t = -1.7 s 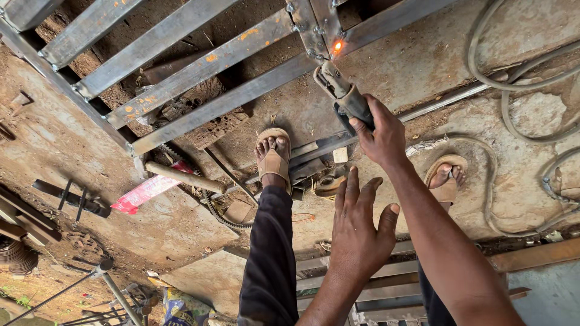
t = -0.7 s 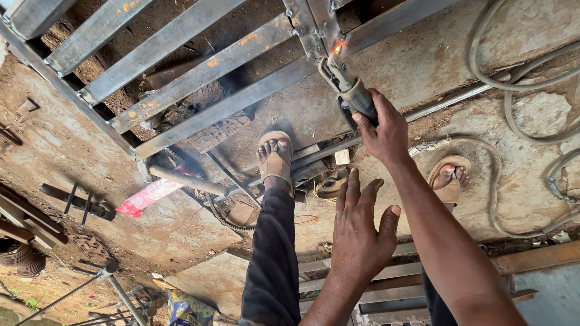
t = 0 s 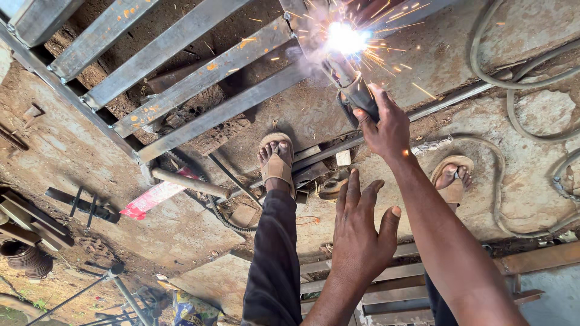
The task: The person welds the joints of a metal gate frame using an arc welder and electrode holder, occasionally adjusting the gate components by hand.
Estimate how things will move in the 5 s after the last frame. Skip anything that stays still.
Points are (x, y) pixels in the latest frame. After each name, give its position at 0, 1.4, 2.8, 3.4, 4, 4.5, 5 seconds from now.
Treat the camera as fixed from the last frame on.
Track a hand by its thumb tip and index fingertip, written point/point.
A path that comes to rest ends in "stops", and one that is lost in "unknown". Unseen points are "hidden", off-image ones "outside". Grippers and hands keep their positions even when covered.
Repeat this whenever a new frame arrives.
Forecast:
electrode holder: (354, 91) (352, 92) (350, 96) stops
right hand: (355, 110)/(373, 83) (352, 112)/(368, 86) (350, 117)/(366, 91) (351, 114)/(367, 89) (349, 120)/(363, 94) (352, 116)/(367, 91) (351, 116)/(368, 91)

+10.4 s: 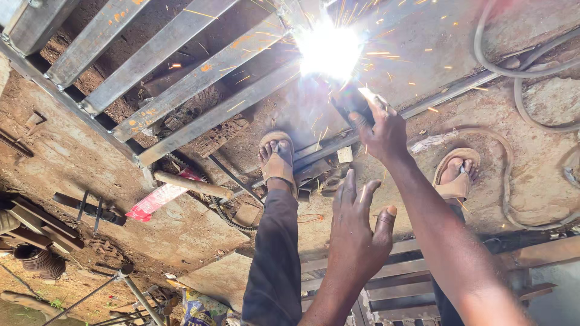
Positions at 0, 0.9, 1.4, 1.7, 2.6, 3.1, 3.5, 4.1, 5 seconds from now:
electrode holder: (347, 96) (349, 100) (348, 97) (345, 94) (392, 164) (424, 87) (495, 114) outside hidden
left hand: (391, 212)/(376, 183) (391, 213)/(375, 184) (392, 211)/(375, 182) (391, 209)/(373, 185) (395, 227)/(397, 222) (406, 242)/(392, 209) (393, 232)/(383, 213) outside/(545, 325) outside
right hand: (352, 112)/(364, 89) (352, 114)/(363, 90) (351, 113)/(362, 90) (351, 113)/(361, 92) (383, 196)/(384, 173) (414, 110)/(439, 103) (482, 144)/(510, 140) outside unknown

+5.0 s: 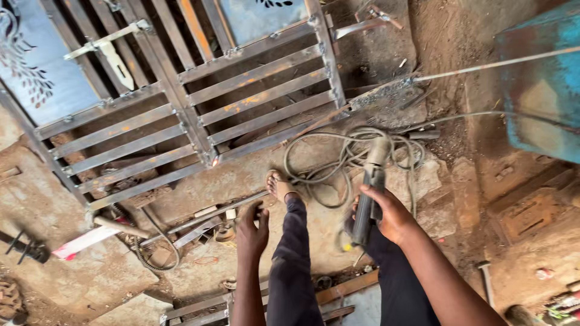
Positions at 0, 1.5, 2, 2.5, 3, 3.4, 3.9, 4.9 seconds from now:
electrode holder: (372, 186) (490, 74) (483, 75) (439, 96) (389, 90) (389, 89) (382, 90) (377, 97)
red packet of welding rods: hidden hidden hidden hidden outside outside (286, 4) hidden
right hand: (365, 188)/(361, 191) (457, 82)/(474, 76) (456, 82)/(476, 73) (417, 109)/(434, 96) (375, 108)/(394, 92) (374, 105)/(395, 91) (368, 109)/(384, 95) (366, 116)/(379, 104)

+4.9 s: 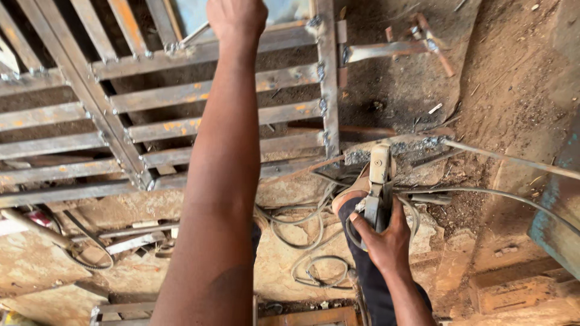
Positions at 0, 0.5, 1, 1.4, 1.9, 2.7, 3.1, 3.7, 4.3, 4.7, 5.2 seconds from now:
electrode holder: (379, 188) (325, 231) outside outside outside (194, 262) (184, 228) (143, 207) (153, 191) (173, 193) (156, 194)
welding rod: (194, 34) (173, 190) (135, 316) outside outside (145, 208) (133, 187) (85, 175) (95, 159) (115, 157) (101, 163)
welding rod: (194, 34) (168, 187) (125, 304) outside outside (95, 231) (80, 201) (91, 191) (97, 199) (100, 206) (107, 202)
left hand: (249, 1)/(251, 5) (147, 219)/(132, 221) outside outside outside (95, 231)/(97, 231) (82, 183)/(84, 183) (109, 180)/(113, 177) (114, 188)/(119, 186) (109, 188)/(116, 186) (110, 194)/(117, 194)
right hand: (354, 215)/(379, 197) (313, 268)/(317, 228) outside outside outside (189, 269)/(193, 261) (177, 235)/(188, 226) (133, 221)/(152, 204) (142, 206)/(160, 186) (152, 199)/(169, 182) (147, 206)/(161, 190)

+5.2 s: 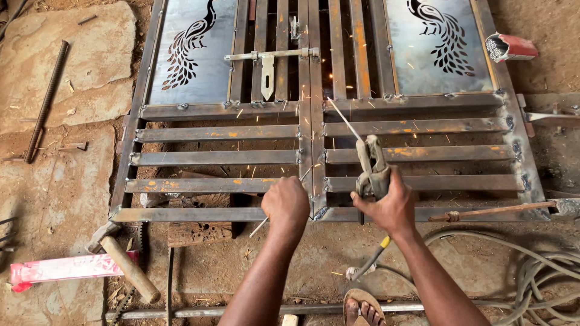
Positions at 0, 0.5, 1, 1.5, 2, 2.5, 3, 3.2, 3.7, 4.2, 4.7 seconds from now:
left hand: (294, 188)/(294, 195) (301, 178)/(305, 182) (301, 184)/(305, 183) (304, 184)/(307, 182) (306, 180)/(309, 180) (305, 178)/(308, 176) (307, 180)/(308, 177) (307, 178)/(310, 176) (307, 177)/(310, 178) (307, 181)/(310, 178) (306, 175)/(310, 175)

